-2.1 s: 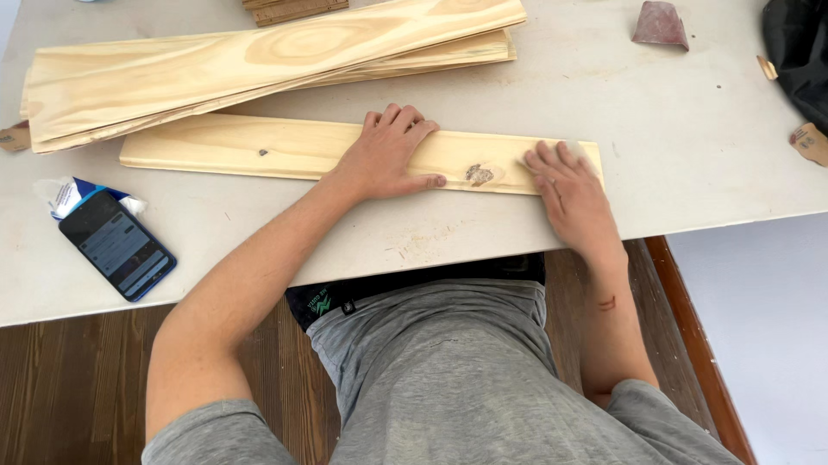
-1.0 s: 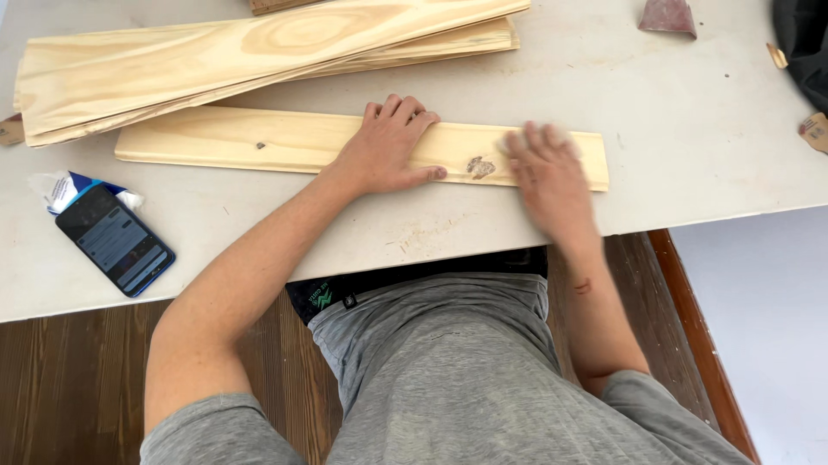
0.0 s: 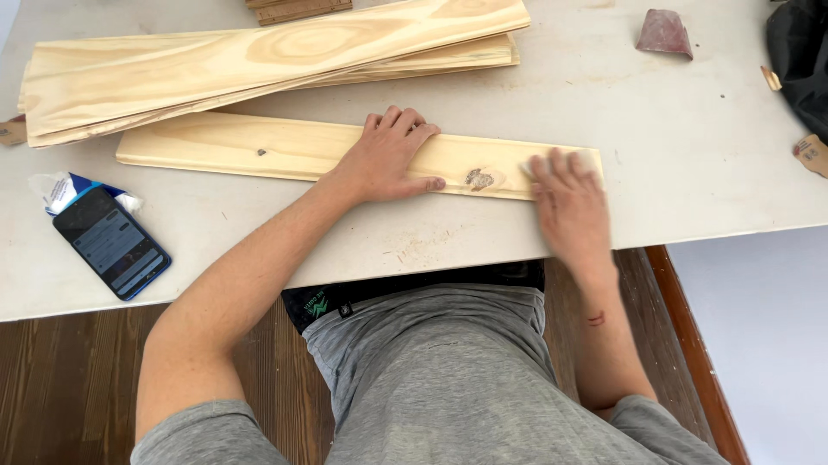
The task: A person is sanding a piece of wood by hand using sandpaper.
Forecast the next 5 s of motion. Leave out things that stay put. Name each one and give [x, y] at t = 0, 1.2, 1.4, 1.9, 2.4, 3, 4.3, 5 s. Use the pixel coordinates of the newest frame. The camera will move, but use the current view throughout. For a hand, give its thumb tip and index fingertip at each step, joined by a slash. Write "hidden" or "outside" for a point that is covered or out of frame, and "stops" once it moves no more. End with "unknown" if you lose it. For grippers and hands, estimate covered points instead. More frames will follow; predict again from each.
pale folded sandpaper: [558, 168] [501, 184] [484, 178] [469, 178] [525, 184] [515, 186] [515, 165] [530, 154]
left hand: [448, 184]/[435, 134] [447, 178]/[437, 132] [438, 164]/[436, 136] [436, 163]/[438, 136] [436, 162]/[434, 135] [428, 156]/[432, 134] [448, 193]/[433, 132] [446, 193]/[433, 124]
right hand: [534, 187]/[528, 160] [495, 212]/[477, 192] [478, 209]/[457, 191] [463, 209]/[440, 191] [509, 218]/[492, 196] [499, 215]/[486, 194] [498, 188]/[491, 156] [511, 176]/[502, 143]

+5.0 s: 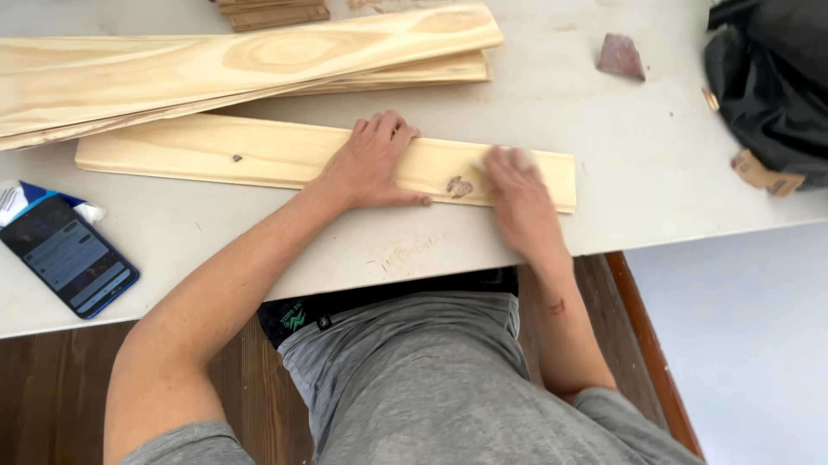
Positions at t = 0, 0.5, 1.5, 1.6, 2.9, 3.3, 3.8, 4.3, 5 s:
pine plank with dark knots: [330, 160] [352, 179] [360, 184] [360, 184] [360, 184] [353, 183] [346, 173] stops
pale folded sandpaper: [508, 168] [514, 156] [503, 165] [503, 166] [504, 171] [506, 171] [582, 151] [589, 151] [534, 158]
stack of long pine planks: [241, 71] [241, 71] [273, 74] [280, 77] [265, 63] stops
left hand: [429, 206]/[415, 138] [449, 220]/[439, 151] [354, 101]/[323, 42] [342, 88]/[319, 41] [361, 105]/[344, 63] [432, 224]/[413, 157] [440, 216]/[428, 143] [448, 211]/[441, 143] [450, 208]/[444, 150]
right hand: [491, 189]/[481, 157] [499, 171]/[497, 142] [488, 180]/[485, 155] [489, 180]/[485, 156] [488, 182]/[481, 159] [492, 189]/[484, 157] [553, 167]/[555, 136] [566, 157]/[564, 134] [502, 165]/[500, 141]

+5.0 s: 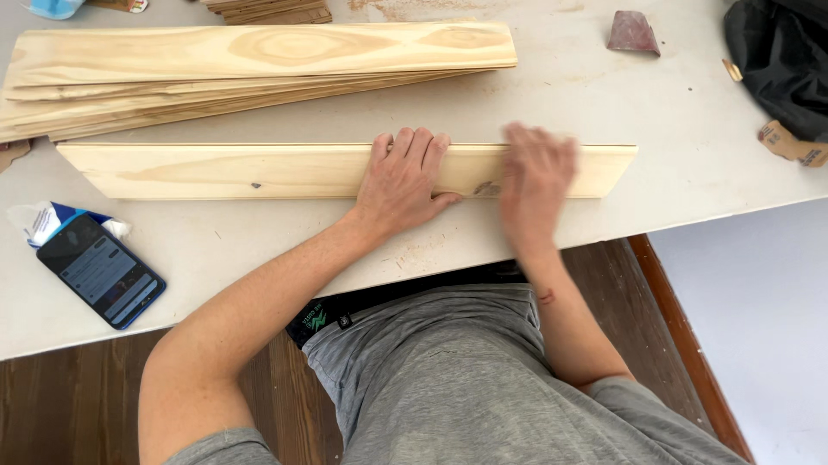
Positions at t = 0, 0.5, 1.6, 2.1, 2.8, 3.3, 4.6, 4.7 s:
pine plank with dark knots: [352, 172] [351, 171] [350, 168] [346, 178] [345, 173] [444, 153] [513, 156] [513, 156]
pale folded sandpaper: [538, 143] [549, 138] [624, 131] [600, 128] [574, 136] [576, 131] [615, 123] [651, 127]
left hand: [456, 199]/[445, 141] [453, 202]/[440, 139] [461, 198]/[435, 137] [450, 198]/[434, 137] [453, 199]/[436, 141] [401, 174]/[383, 125] [423, 181]/[401, 148] [426, 181]/[404, 150]
right hand: [506, 152]/[502, 128] [517, 151]/[515, 121] [602, 139]/[601, 117] [575, 137]/[576, 112] [544, 148]/[540, 124] [555, 139]/[564, 128] [583, 140]/[583, 108] [630, 124]/[632, 103]

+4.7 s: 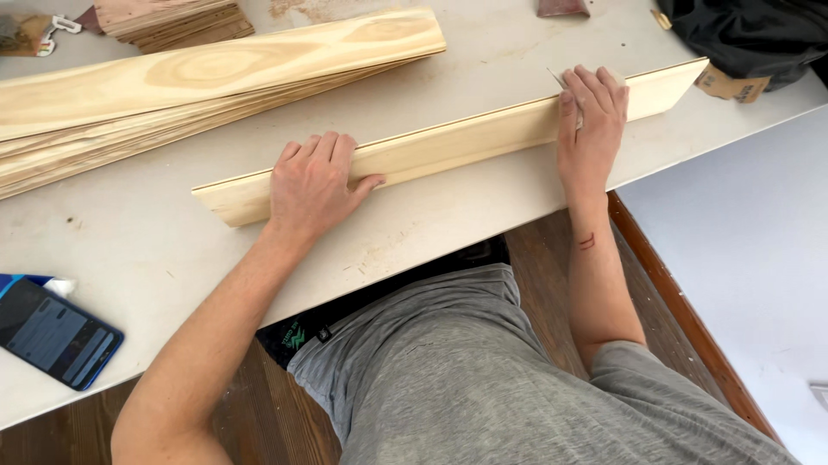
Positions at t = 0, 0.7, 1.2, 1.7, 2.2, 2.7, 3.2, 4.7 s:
pale folded sandpaper: [586, 92] [553, 95] [562, 97] [487, 108] [427, 130] [409, 143] [429, 125] [390, 142]
left hand: [377, 182]/[347, 154] [376, 183]/[347, 156] [376, 182]/[346, 154] [381, 181]/[347, 153] [378, 185]/[347, 155] [381, 181]/[349, 157] [380, 186]/[351, 154] [386, 159]/[357, 152]
right hand: [565, 92]/[564, 70] [531, 101]/[526, 81] [529, 105]/[527, 75] [466, 136]/[453, 106] [405, 162]/[391, 127] [371, 173]/[362, 139] [406, 154]/[395, 124] [442, 157]/[452, 129]

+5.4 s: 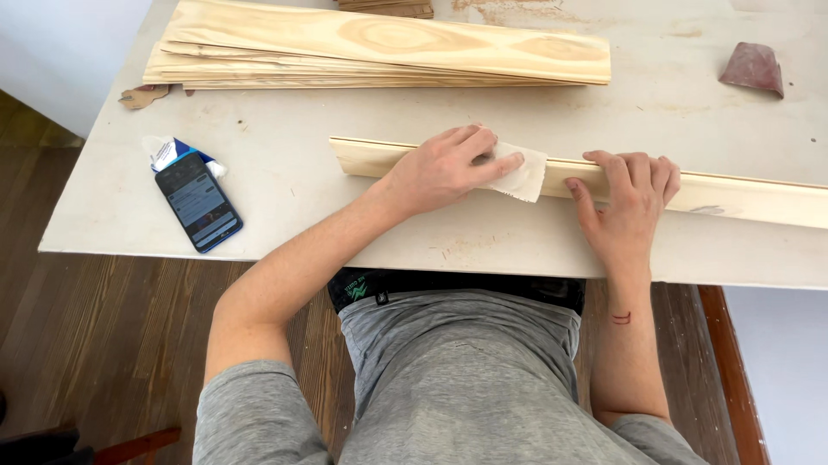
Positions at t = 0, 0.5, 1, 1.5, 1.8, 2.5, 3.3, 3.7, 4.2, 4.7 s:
pale folded sandpaper: [508, 171] [516, 166] [502, 163] [424, 160] [501, 161] [407, 159] [378, 144] [472, 158] [372, 142] [391, 143]
left hand: [483, 154]/[515, 157] [524, 179]/[545, 165] [508, 184]/[545, 136] [426, 184]/[455, 135] [509, 174]/[547, 141] [413, 156]/[442, 143] [382, 155]/[412, 134] [472, 169]/[507, 154] [370, 165]/[405, 130] [390, 166]/[426, 131]
right hand: [573, 175]/[588, 157] [571, 175]/[586, 157] [568, 174]/[585, 156] [567, 175]/[585, 157] [565, 173]/[587, 151] [567, 177]/[594, 162] [565, 175]/[593, 157] [561, 178]/[600, 160] [556, 183]/[595, 160] [551, 179]/[593, 160]

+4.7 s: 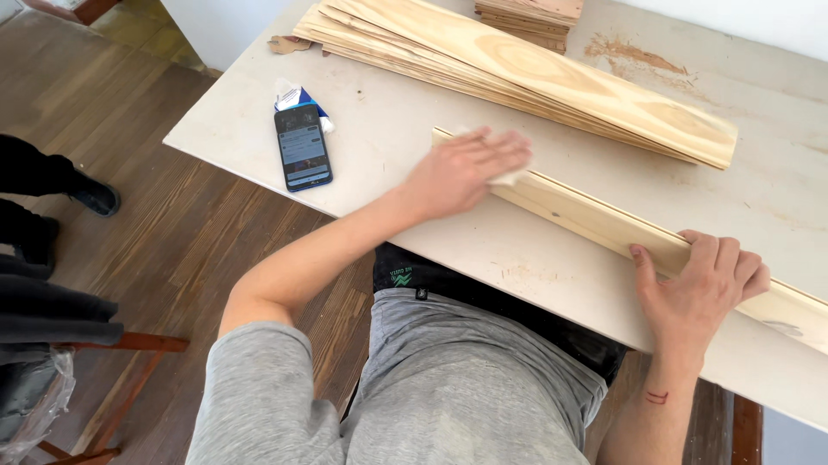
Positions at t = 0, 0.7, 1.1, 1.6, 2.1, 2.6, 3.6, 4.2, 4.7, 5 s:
pine plank with dark knots: [664, 253] [658, 246] [665, 249] [675, 236] [669, 243] [665, 241] [692, 228] outside [701, 125] [616, 188]
pale folded sandpaper: [492, 156] [560, 191] [472, 138] [529, 141] [519, 182] [558, 209] [529, 245] [531, 247] [531, 247] [519, 237]
left hand: [481, 177]/[529, 156] [553, 202]/[599, 196] [456, 153]/[498, 135] [518, 165]/[560, 141] [502, 205]/[538, 195] [545, 232]/[584, 218] [521, 288]/[550, 243] [728, 175]/[715, 19] [588, 158]/[615, 62] [553, 212]/[582, 135]
right hand: [633, 242]/[684, 239] [635, 239]/[683, 234] [632, 242]/[677, 231] [638, 238]/[674, 199] [613, 248]/[647, 207] [614, 262]/[642, 203] [620, 241]/[679, 184] outside [649, 175]/[615, 181] [487, 304]/[493, 242]

